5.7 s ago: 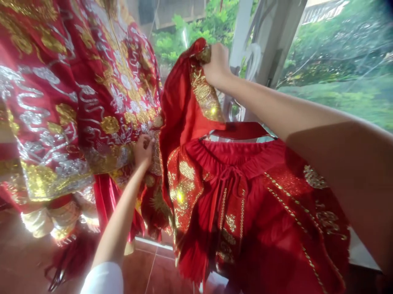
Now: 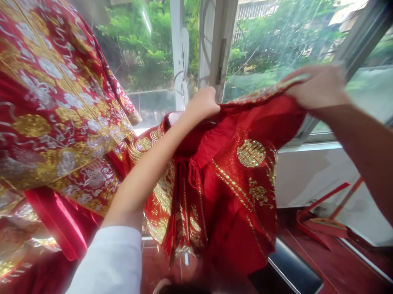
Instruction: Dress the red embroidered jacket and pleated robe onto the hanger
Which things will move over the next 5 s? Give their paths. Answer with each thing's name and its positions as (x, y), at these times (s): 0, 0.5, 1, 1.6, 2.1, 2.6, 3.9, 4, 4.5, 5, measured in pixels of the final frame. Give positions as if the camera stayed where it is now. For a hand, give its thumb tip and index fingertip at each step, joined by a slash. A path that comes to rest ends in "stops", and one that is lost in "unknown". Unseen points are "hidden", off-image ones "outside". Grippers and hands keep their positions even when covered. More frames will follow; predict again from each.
red jacket with gold phoenix embroidery: (246, 114) (233, 122) (174, 171) (196, 171) (194, 172) (195, 162) (193, 162) (193, 162) (195, 160) (192, 159)
left hand: (209, 107)/(214, 100) (242, 136)/(243, 129) unknown

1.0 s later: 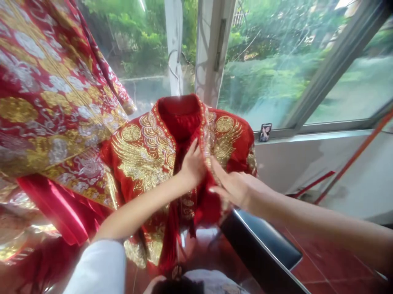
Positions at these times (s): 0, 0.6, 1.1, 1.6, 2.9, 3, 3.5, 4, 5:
red jacket with gold phoenix embroidery: (169, 159) (190, 159) (189, 160) (190, 151) (188, 152) (188, 152) (190, 150) (187, 150) (186, 146)
right hand: (214, 182)/(205, 169) (202, 104)/(216, 113) (225, 125)/(219, 128) (206, 177)/(210, 164) (199, 196)/(208, 189) (196, 193)/(210, 185) (205, 193)/(216, 186) (203, 190)/(207, 187) (209, 192)/(205, 190)

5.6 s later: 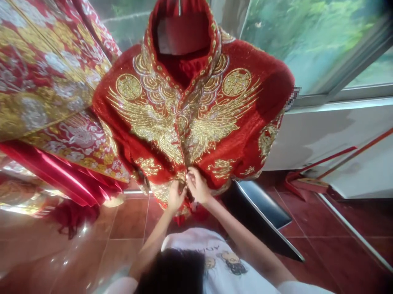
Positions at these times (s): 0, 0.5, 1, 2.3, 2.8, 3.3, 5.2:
left hand: (184, 188)/(182, 187) (155, 186)/(159, 188) unknown

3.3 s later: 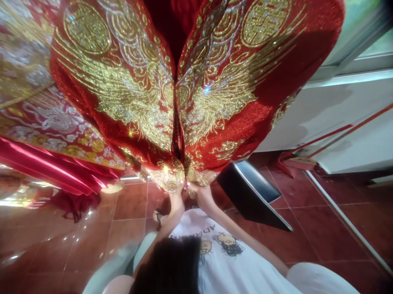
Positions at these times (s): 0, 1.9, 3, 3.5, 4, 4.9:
red jacket with gold phoenix embroidery: (184, 94) (184, 97) (170, 95) (175, 96) (180, 97) (181, 111)
right hand: (187, 183)/(190, 180) (184, 183)/(187, 190) (170, 80)/(182, 75) unknown

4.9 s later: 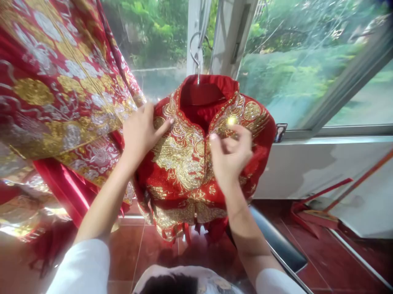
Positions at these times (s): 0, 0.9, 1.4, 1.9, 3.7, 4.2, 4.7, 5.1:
red jacket with gold phoenix embroidery: (196, 159) (208, 155) (208, 148) (211, 148) hidden hidden (299, 266) (276, 266)
red pleated skirt with drawstring: hidden hidden hidden hidden hidden (201, 171) (198, 160) (194, 161)
right hand: (220, 133)/(233, 124) (203, 214)/(211, 217) (202, 199)/(209, 201) (201, 213)/(207, 215) unknown

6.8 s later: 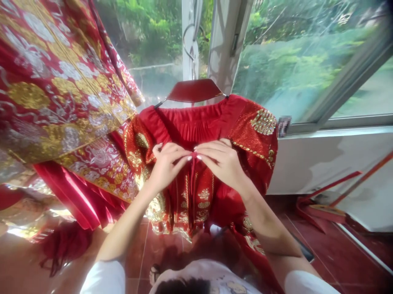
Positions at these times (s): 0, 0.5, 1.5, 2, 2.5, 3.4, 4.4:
red pleated skirt with drawstring: (200, 159) (199, 154) (206, 158) (200, 154) (204, 153) (207, 154) (203, 151)
left hand: (190, 157)/(192, 156) (191, 157)/(192, 159) (197, 160)/(198, 158) (200, 165)/(196, 170) (196, 179)/(192, 183) (194, 176)/(191, 169) (180, 170)/(187, 172)
right hand: (198, 155)/(193, 156) (199, 157)/(194, 157) (218, 171)/(217, 171) (227, 164)/(219, 171) (208, 165)/(200, 158) (221, 243)/(206, 233) (195, 186)/(195, 196)

